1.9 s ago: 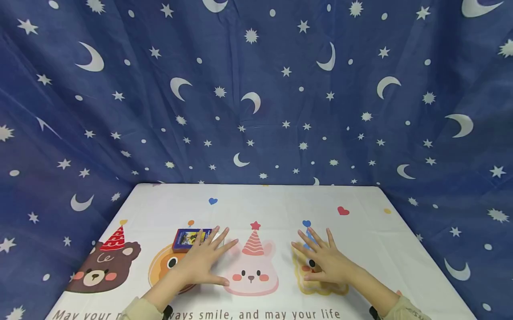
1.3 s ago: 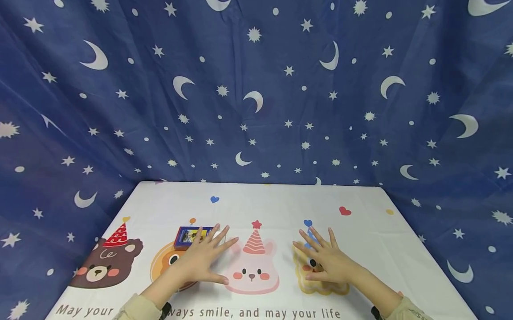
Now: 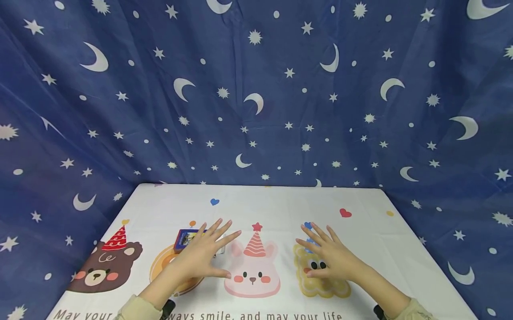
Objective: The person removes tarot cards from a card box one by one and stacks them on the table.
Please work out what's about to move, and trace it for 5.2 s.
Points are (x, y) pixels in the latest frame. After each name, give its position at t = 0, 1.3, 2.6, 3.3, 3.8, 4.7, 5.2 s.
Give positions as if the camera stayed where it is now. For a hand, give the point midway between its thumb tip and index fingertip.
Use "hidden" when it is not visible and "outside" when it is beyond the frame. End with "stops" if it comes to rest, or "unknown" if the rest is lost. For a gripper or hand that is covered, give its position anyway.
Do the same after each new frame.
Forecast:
blue tarot card box: (191, 239) (191, 239) (191, 239) (198, 240) (197, 240) (198, 240) (201, 240)
left hand: (236, 253) (233, 258) (201, 244) (197, 240) (195, 243) (195, 243) (199, 244)
right hand: (301, 257) (303, 253) (282, 250) (274, 253) (272, 255) (268, 253) (269, 249)

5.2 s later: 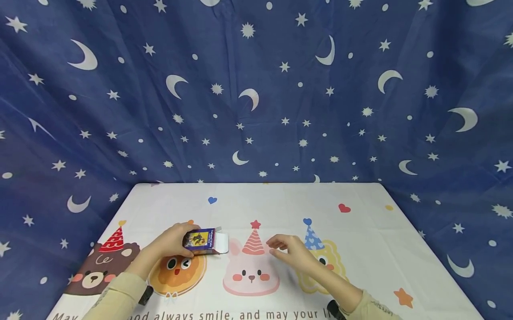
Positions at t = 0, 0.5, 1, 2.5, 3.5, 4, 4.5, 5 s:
blue tarot card box: (198, 240) (204, 239) (214, 235) (220, 229) (218, 228) (214, 226) (208, 225) (205, 224)
left hand: (197, 243) (202, 242) (212, 236) (217, 230) (215, 228) (212, 227) (208, 226) (205, 225)
right hand: (267, 247) (266, 241) (257, 238) (241, 231) (243, 230) (242, 235) (246, 231) (248, 230)

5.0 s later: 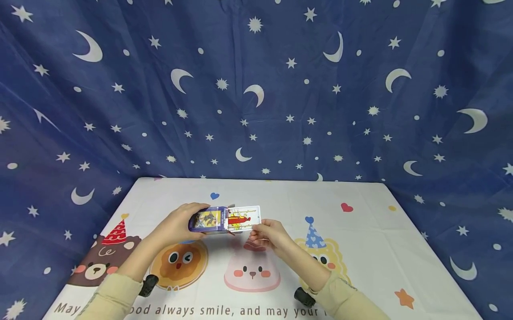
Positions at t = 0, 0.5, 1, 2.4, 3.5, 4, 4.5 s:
tarot card with red-robed figure: (243, 219) (260, 229) (275, 233) (268, 234) (264, 244) (258, 245) (258, 245)
left hand: (207, 221) (199, 224) stops
right hand: (251, 227) (267, 219) (279, 222) (274, 233) (270, 242) stops

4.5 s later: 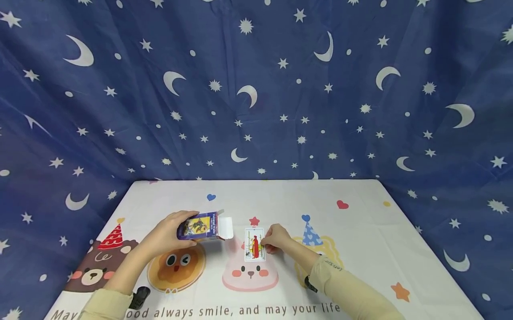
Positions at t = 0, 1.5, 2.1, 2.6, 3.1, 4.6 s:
blue tarot card box: (198, 227) (208, 227) (212, 228) (214, 226) (214, 227) (200, 227)
left hand: (196, 228) (207, 229) (210, 229) (212, 228) (212, 227) (198, 228)
right hand: (263, 242) (249, 223) (242, 224) (237, 227) (237, 229) (233, 236)

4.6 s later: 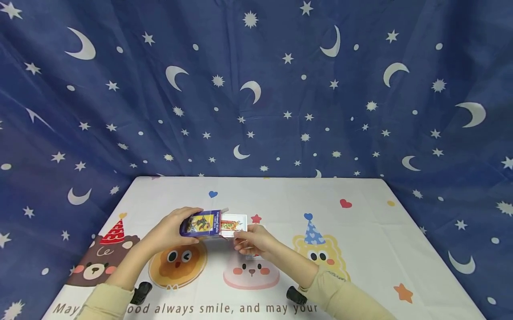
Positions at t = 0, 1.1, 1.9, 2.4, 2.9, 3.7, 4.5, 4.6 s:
blue tarot card box: (201, 224) (193, 228) (191, 231) stops
tarot card with orange throned figure: (233, 226) (254, 237) (262, 238) (256, 241) stops
left hand: (200, 225) (191, 228) stops
right hand: (234, 234) (259, 229) (268, 233) (262, 235) (263, 234) (264, 232) (259, 233) (260, 233)

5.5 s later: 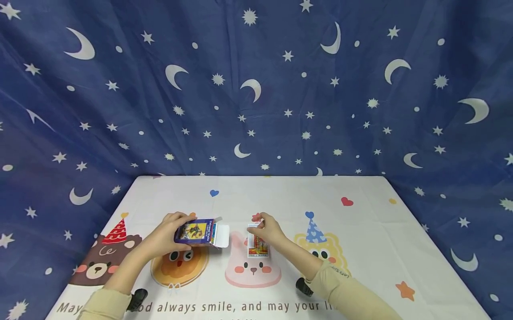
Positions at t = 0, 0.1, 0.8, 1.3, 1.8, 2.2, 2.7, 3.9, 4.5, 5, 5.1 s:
blue tarot card with cups: (215, 234) (215, 234) (217, 235) (220, 236) (222, 235) (223, 235) (226, 231) (232, 226) (241, 226) (251, 221) (254, 220)
right hand: (250, 225) (247, 226) (229, 229) (224, 237) (223, 237) (225, 237) (233, 232) (240, 237) (254, 234) (265, 228) (266, 227)

